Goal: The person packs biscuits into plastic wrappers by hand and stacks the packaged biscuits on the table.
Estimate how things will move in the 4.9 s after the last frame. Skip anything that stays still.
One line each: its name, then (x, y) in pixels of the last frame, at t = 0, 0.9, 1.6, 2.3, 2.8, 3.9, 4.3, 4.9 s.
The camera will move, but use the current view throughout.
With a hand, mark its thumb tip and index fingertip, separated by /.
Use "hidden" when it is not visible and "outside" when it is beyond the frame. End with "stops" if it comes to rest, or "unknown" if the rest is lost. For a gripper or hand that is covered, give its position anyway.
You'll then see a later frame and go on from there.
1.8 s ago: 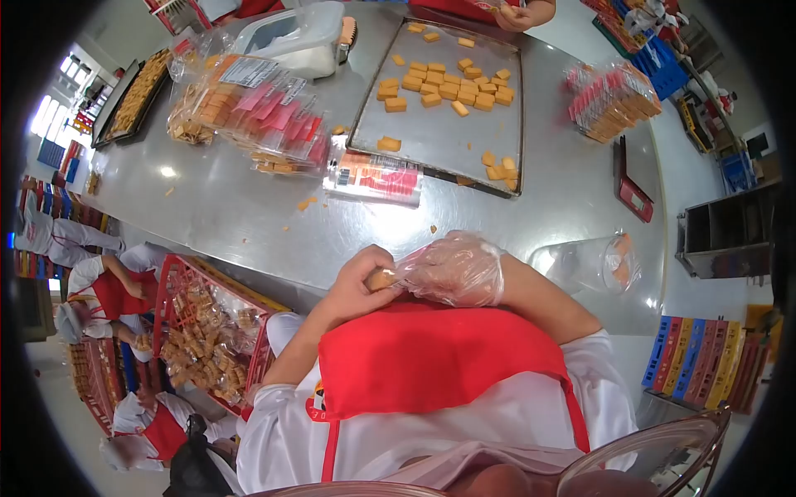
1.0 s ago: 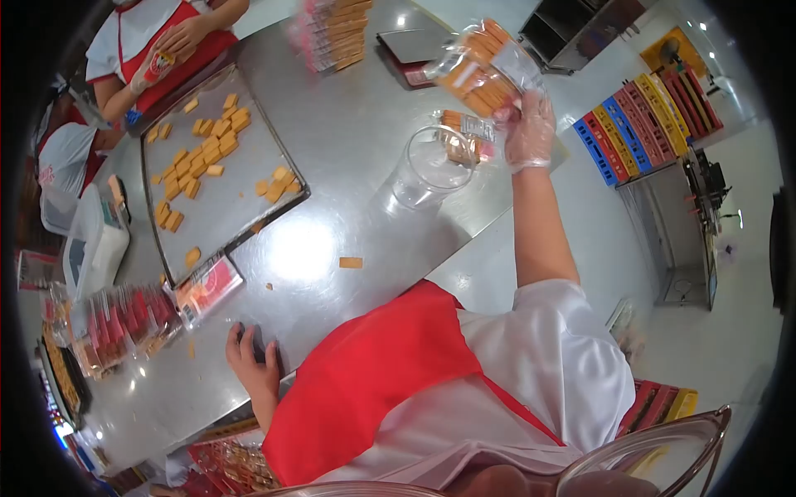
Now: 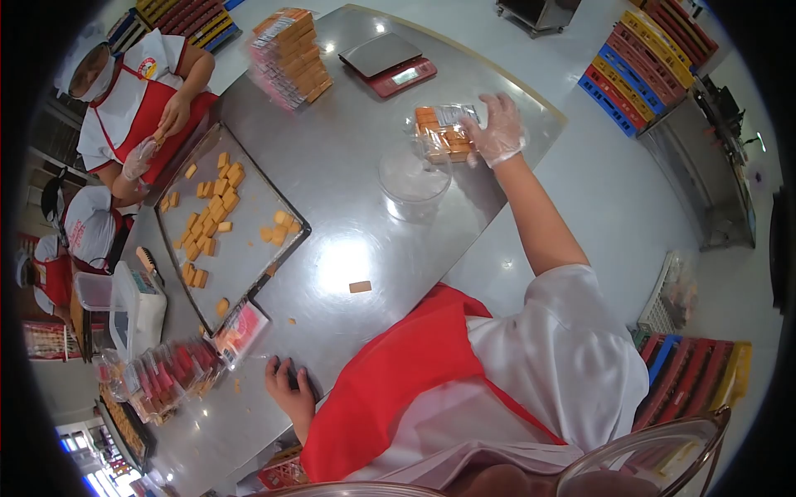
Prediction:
clear printed packet of biscuits: (445, 132) (434, 103) stops
handful of golden biscuits: hidden hidden hidden (228, 216) (224, 235) (202, 279) (198, 287) (221, 290)
left hand: (300, 373)/(288, 364) (257, 364)/(248, 359) (241, 328)/(238, 326) (235, 334)/(234, 333) stops
right hand: (473, 112)/(486, 99) (417, 48)/(417, 30) (252, 231)/(243, 227) (230, 219)/(230, 208) (224, 244)/(221, 234) (207, 284)/(192, 273) (207, 287)/(180, 283) (231, 305)/(210, 272)

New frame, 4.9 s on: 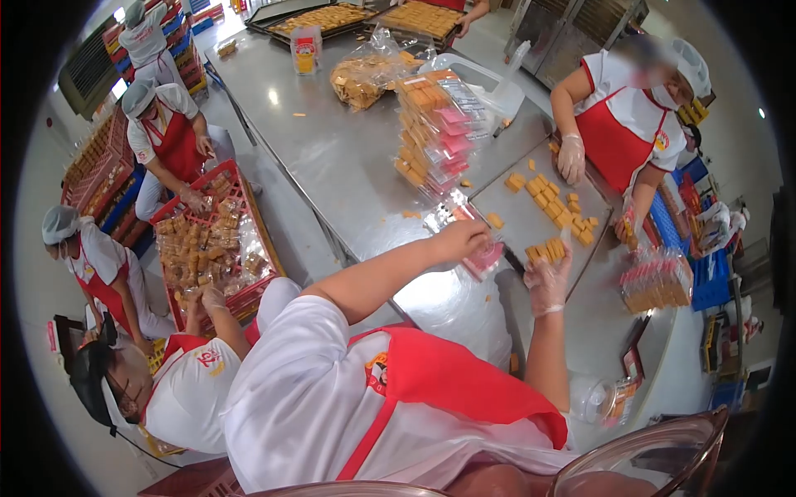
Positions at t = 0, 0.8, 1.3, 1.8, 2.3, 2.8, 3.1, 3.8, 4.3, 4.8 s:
clear printed biscuit wrapper: (466, 236) (487, 249) (477, 239) (475, 228) (487, 241) (493, 253) (485, 313) (421, 267) (431, 267) (430, 266)
handful of golden biscuits: (546, 251) hidden hidden (472, 225) (481, 229) (473, 239) (454, 304) (395, 254) (404, 253) (403, 253)
left hand: (483, 240)/(484, 241) (494, 236)/(491, 240) (501, 223)/(501, 223) (463, 220)/(467, 197) (476, 238)/(494, 222) (478, 264)/(498, 252) (455, 313)/(463, 295) (396, 255)/(404, 249) (407, 256)/(414, 253) (406, 257)/(413, 251)
right hand: (536, 260)/(558, 241) (512, 260)/(496, 269) (473, 249)/(465, 237) (464, 245)/(467, 221) (467, 273)/(493, 233) (493, 250)/(494, 221) (470, 320)/(466, 292) (519, 209)/(517, 199) (509, 202)/(513, 201) (515, 216)/(522, 211)

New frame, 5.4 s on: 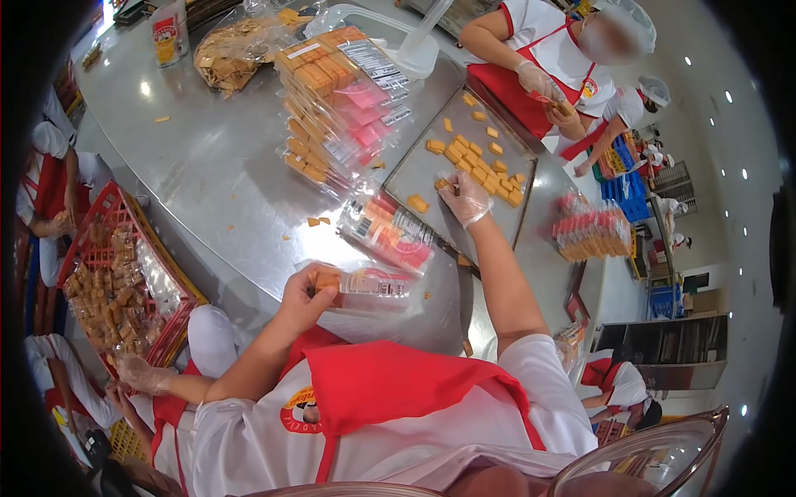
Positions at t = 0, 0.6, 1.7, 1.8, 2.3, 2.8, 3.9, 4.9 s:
clear printed biscuit wrapper: (363, 287) (362, 285) (360, 280) (359, 280) (359, 277) (357, 272) (356, 259) (420, 330)
handful of golden biscuits: (327, 282) (325, 282) (325, 277) (323, 276) (325, 274) (327, 274) (335, 280) (373, 319)
handful of golden biscuits: (443, 184) (455, 152) (448, 191) (449, 192) (439, 160) (447, 167) (471, 239) (436, 322)
left hand: (334, 289)/(338, 277) (331, 285)/(334, 272) (330, 281)/(332, 271) (329, 282)/(332, 271) (329, 279)/(333, 267) (329, 271)/(330, 258) (335, 272)/(343, 258) (380, 332)/(383, 315)
right hand: (442, 191)/(454, 184) (456, 166)/(464, 162) (447, 199)/(454, 190) (448, 198)/(454, 189) (438, 164)/(447, 153) (439, 172)/(456, 159) (467, 257)/(481, 226) (465, 333)/(444, 310)

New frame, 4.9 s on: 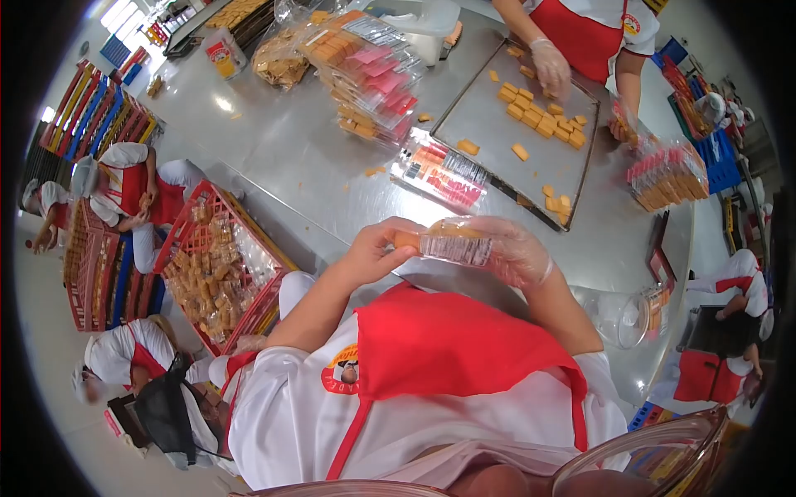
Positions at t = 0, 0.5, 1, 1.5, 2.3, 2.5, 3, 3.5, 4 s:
clear printed biscuit wrapper: (445, 246) (459, 254) (461, 244) (449, 238) (440, 242) (397, 239) (349, 214) (359, 214) (355, 208)
handful of golden biscuits: (407, 240) (424, 251) hidden hidden hidden hidden hidden hidden hidden
handful of golden biscuits: (453, 231) (459, 241) (431, 231) (419, 224) hidden hidden hidden hidden hidden
handful of golden biscuits: hidden hidden hidden hidden hidden (524, 147) (539, 144) (529, 129) (526, 148)
left hand: (412, 253)/(418, 238) (438, 267)/(439, 241) (436, 232)/(438, 208) (431, 229)/(423, 197) (408, 222)/(420, 194) (378, 236)/(399, 209) (333, 207)/(358, 180) (341, 202)/(358, 178) (337, 200)/(355, 176)
right hand: (484, 243)/(462, 221) (477, 248)/(472, 241) (462, 250)/(457, 223) (470, 248)/(447, 232) (471, 255)/(449, 239) (525, 159)/(523, 154) (541, 144)/(543, 141) (528, 130)/(532, 119) (521, 154)/(531, 140)

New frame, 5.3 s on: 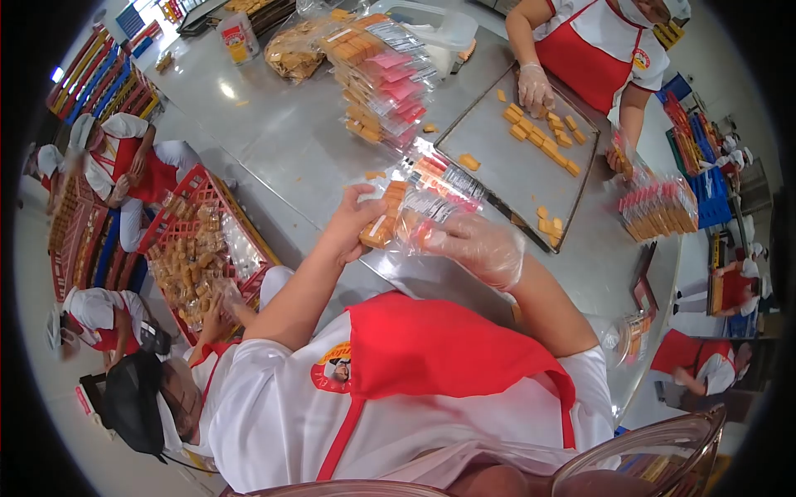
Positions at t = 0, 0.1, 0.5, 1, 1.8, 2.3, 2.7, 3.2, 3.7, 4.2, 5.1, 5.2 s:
clear printed biscuit wrapper: (410, 217) (411, 227) (430, 199) (430, 207) (354, 188) (359, 189) (359, 185) (362, 186) (360, 185) (362, 186) (391, 180) (388, 178)
handful of golden biscuits: (429, 239) (433, 249) (421, 222) (414, 227) hidden hidden hidden hidden hidden hidden hidden hidden
handful of golden biscuits: hidden hidden hidden hidden hidden (512, 114) (485, 112) (494, 144) (508, 129) (512, 136) (430, 222) (433, 222)
left hand: (381, 203)/(376, 186) (386, 208)/(389, 197) (375, 187)/(414, 181) (395, 196)/(422, 182) (335, 194)/(347, 178) (340, 190)/(355, 177) (338, 191)/(355, 175) (341, 191)/(359, 174) (339, 191)/(357, 174) (340, 192)/(355, 178) (366, 188)/(372, 164) (361, 186)/(367, 164)
right hand: (449, 257)/(429, 245) (451, 258)/(429, 244) (433, 249)/(415, 229) (422, 249)/(429, 211) (505, 149)/(501, 141) (514, 129)/(513, 126) (490, 119)/(491, 112) (493, 152)/(500, 142) (506, 136)/(515, 124) (506, 146)/(521, 130) (431, 239)/(435, 202) (434, 240)/(435, 203)

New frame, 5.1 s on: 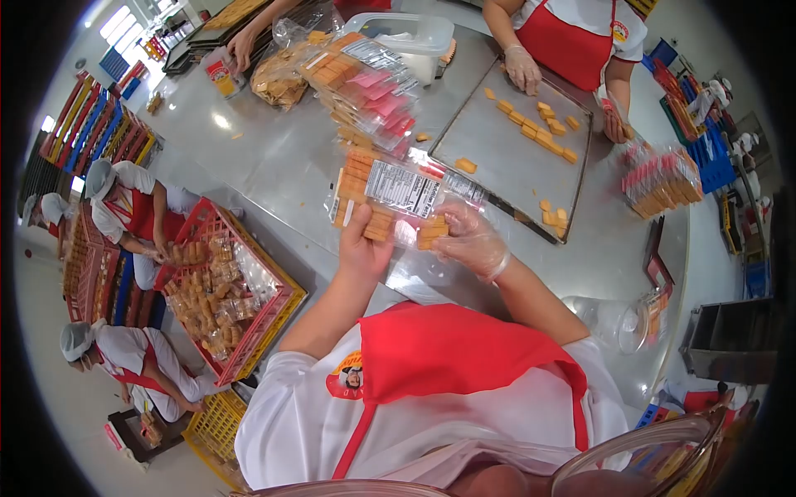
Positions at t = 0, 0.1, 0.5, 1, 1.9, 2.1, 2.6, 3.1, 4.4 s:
clear printed biscuit wrapper: (388, 196) (385, 195) (379, 194) (399, 205) (432, 247) (429, 254) (432, 239) (411, 248) (407, 269)
handful of golden biscuits: (432, 232) (434, 232) (434, 237) (447, 225) (436, 255) hidden hidden hidden hidden
empty wrapper with red and yellow logo: hidden hidden hidden hidden hidden (463, 159) (463, 159) (463, 159) (428, 227)
empty clear printed wrapper: hidden hidden hidden hidden hidden hidden (540, 109) (509, 102) (436, 220)
left hand: (364, 208)/(368, 183) (360, 207)/(363, 184) (353, 203)/(361, 183) (376, 214)/(382, 188) (368, 252)/(407, 217) (409, 256)/(411, 228) (405, 237)/(412, 218) (395, 258)/(405, 236) (386, 270)/(399, 252)
right hand: (435, 248)/(433, 213) (438, 249)/(434, 214) (443, 252)/(435, 215) (453, 239)/(440, 209) (448, 265)/(429, 218) (455, 276)/(425, 237) (476, 259)/(455, 238) (520, 114)/(520, 111) (426, 237)/(436, 198)

